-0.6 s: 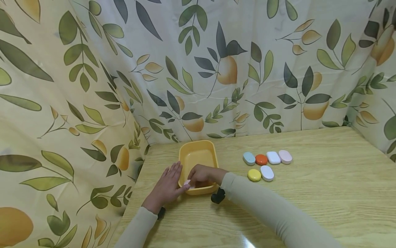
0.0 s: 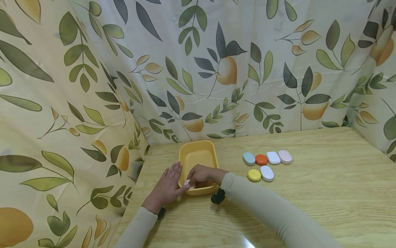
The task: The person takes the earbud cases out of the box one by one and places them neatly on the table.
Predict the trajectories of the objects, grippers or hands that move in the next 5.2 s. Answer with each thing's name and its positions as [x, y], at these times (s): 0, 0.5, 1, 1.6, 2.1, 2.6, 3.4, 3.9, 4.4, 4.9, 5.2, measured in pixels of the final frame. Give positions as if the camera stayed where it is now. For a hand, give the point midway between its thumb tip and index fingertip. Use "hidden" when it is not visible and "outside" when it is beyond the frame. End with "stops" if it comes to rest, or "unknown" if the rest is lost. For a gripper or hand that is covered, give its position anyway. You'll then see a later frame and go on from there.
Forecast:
round pale pink earbud case: [189, 184] [190, 183] [192, 181] [198, 176] [205, 173] [215, 169] [230, 166] [241, 166] [252, 164] [259, 164] [263, 166]
right hand: [196, 183] [196, 181] [198, 178] [204, 173] [211, 170] [220, 165] [236, 164] [248, 163] [258, 161] [266, 161] [270, 163]

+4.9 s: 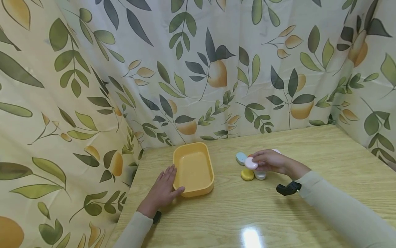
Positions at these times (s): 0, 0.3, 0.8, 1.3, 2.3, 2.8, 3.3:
round pale pink earbud case: [251, 163] [255, 165] [260, 166] [266, 168] [272, 168] stops
right hand: [258, 160] [262, 161] [267, 162] [273, 164] [278, 164] [278, 166] [277, 167]

